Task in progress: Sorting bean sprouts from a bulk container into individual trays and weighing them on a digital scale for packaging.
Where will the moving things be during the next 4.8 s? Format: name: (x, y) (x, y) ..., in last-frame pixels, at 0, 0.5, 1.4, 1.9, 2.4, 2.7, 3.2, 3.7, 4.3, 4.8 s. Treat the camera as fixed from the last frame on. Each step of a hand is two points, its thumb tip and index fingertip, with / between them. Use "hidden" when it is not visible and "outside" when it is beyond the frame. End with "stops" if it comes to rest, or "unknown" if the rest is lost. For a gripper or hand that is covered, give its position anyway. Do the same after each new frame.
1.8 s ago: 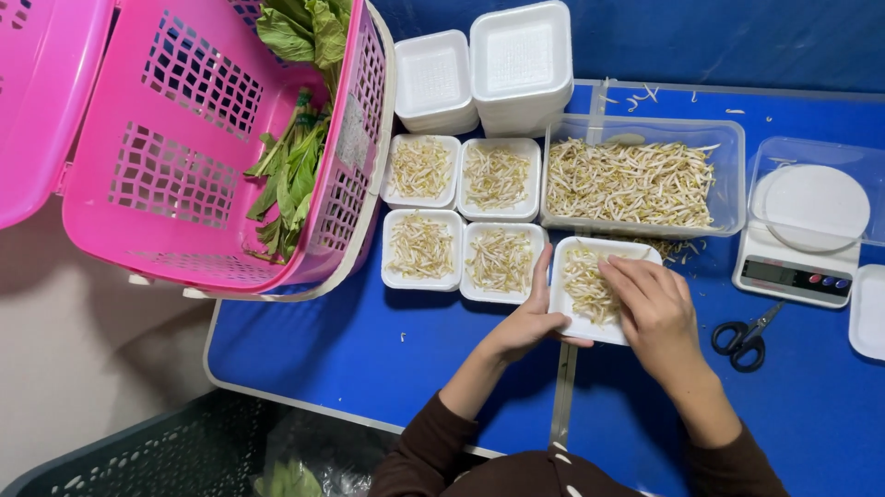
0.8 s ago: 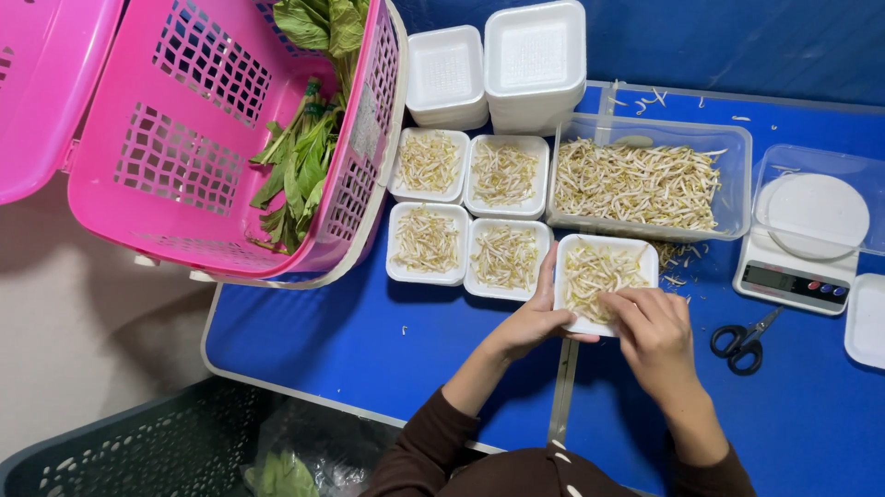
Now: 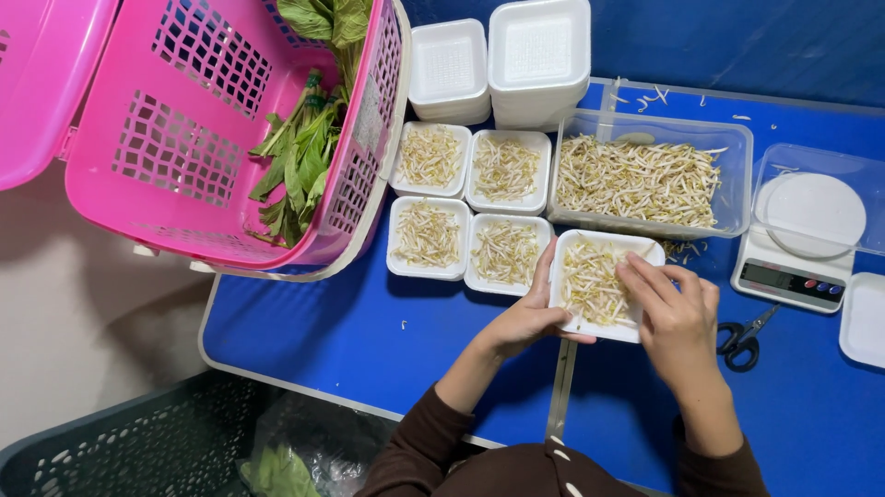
white foam tray of bean sprouts: (606, 286) (606, 287) (606, 288) (609, 293) (584, 281) (547, 274) (526, 257) (514, 250) (523, 248) (523, 248)
left hand: (570, 318)/(556, 238) (571, 322)/(556, 240) (575, 321)/(556, 243) (578, 327)/(562, 249) (553, 313)/(533, 241) (515, 310)/(496, 239) (452, 293)/(448, 258) (446, 292)/(448, 264) (487, 302)/(496, 270) (568, 356)/(590, 339)
right hand: (645, 291)/(625, 267) (693, 293)/(655, 254) (649, 295)/(652, 260) (608, 257)/(596, 254) (637, 258)/(642, 234) (592, 280)/(594, 252) (569, 263)/(574, 240) (556, 254)/(558, 231) (608, 311)/(603, 296) (623, 374)/(621, 353)

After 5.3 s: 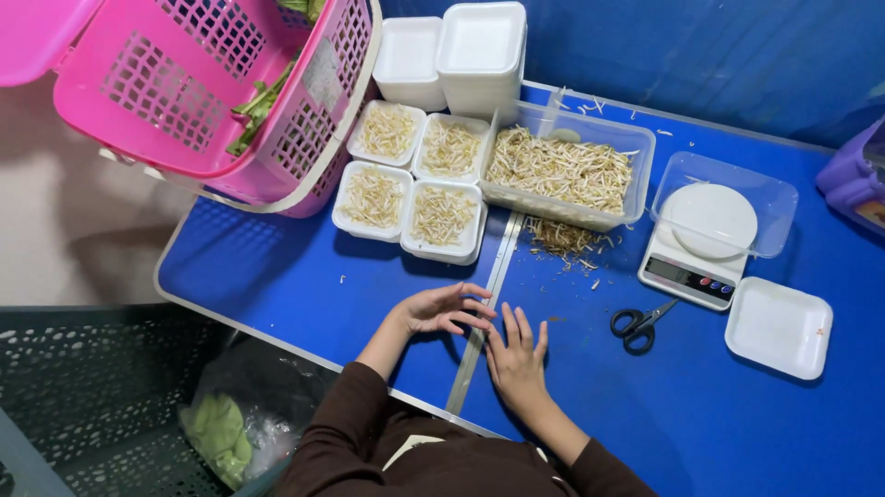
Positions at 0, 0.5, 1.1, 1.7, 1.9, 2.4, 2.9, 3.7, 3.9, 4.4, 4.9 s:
empty white foam tray: (481, 39) (481, 39) (481, 39) (481, 39) (481, 39) (481, 39) (474, 45) (400, 131) (391, 138) (376, 133) (365, 131)
left hand: (462, 284)/(490, 296) (454, 279)/(476, 284) (473, 275)/(493, 276) (489, 286)/(511, 288) (482, 267)/(500, 270) (442, 88)/(451, 61) (444, 70)/(452, 70) (372, 160)/(381, 156) (372, 166)/(374, 165) (363, 167)/(370, 157) (437, 83)/(445, 77)
right hand: (487, 343)/(487, 319) (506, 312)/(506, 288) (511, 304)/(510, 276) (522, 320)/(521, 293) (523, 319)/(524, 298) (532, 309)/(532, 295) (536, 308)/(532, 297) stops

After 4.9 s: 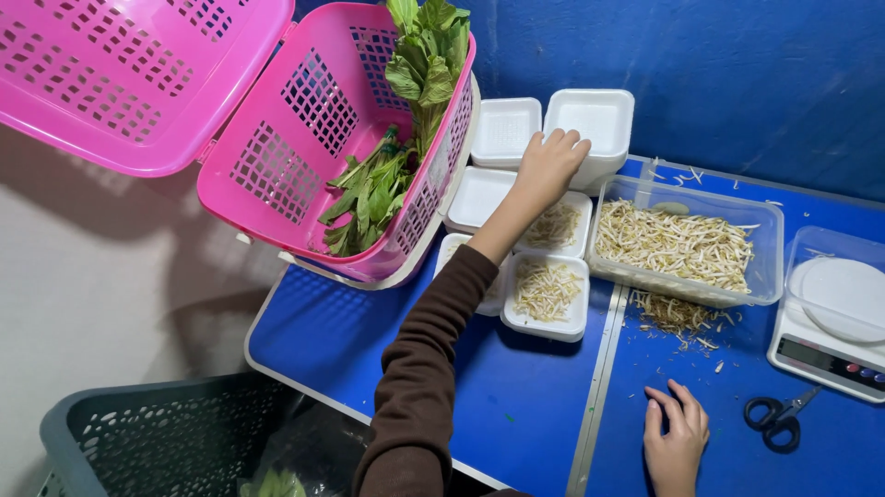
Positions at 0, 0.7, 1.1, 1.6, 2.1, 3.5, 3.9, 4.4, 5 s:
empty white foam tray: (589, 121) (590, 121) (588, 106) (550, 210) (553, 213) (543, 214) stops
empty white foam tray: hidden hidden hidden (585, 128) (585, 128) (585, 128) (589, 129) (569, 210) (463, 265)
left hand: (563, 159)/(575, 155) (578, 154)/(585, 145) (571, 146)/(580, 148) (546, 236)/(553, 239) (551, 240)/(560, 241) (550, 160)/(571, 153) (561, 153)/(572, 159) (547, 229)/(554, 245) (453, 291)/(461, 296)

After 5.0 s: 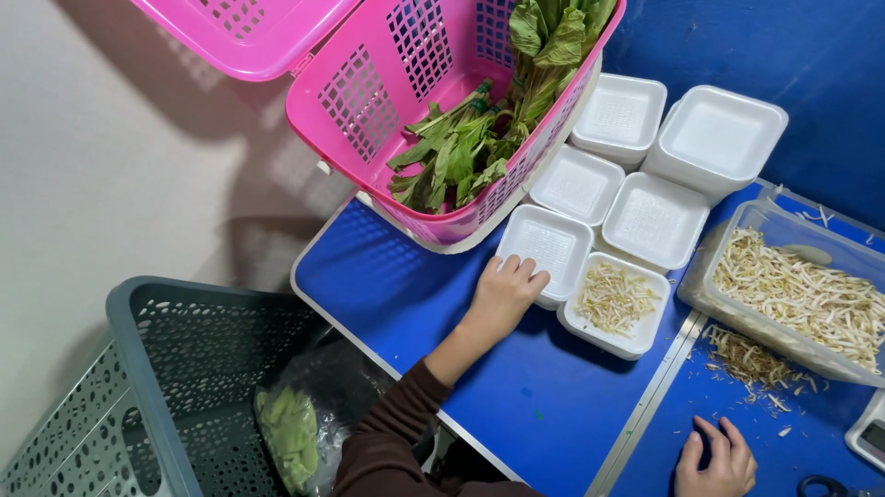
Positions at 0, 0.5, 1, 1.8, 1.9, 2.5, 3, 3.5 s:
empty white foam tray: (723, 133) (723, 133) (723, 133) (733, 125) (735, 125) (781, 139) (651, 303) (629, 295)
left hand: (524, 276)/(532, 284) (527, 287)/(556, 269) (678, 164)/(695, 167) (695, 148)/(709, 158) (701, 140)/(715, 152) (753, 183)/(748, 194) (627, 335)/(636, 338) (611, 333)/(629, 331)

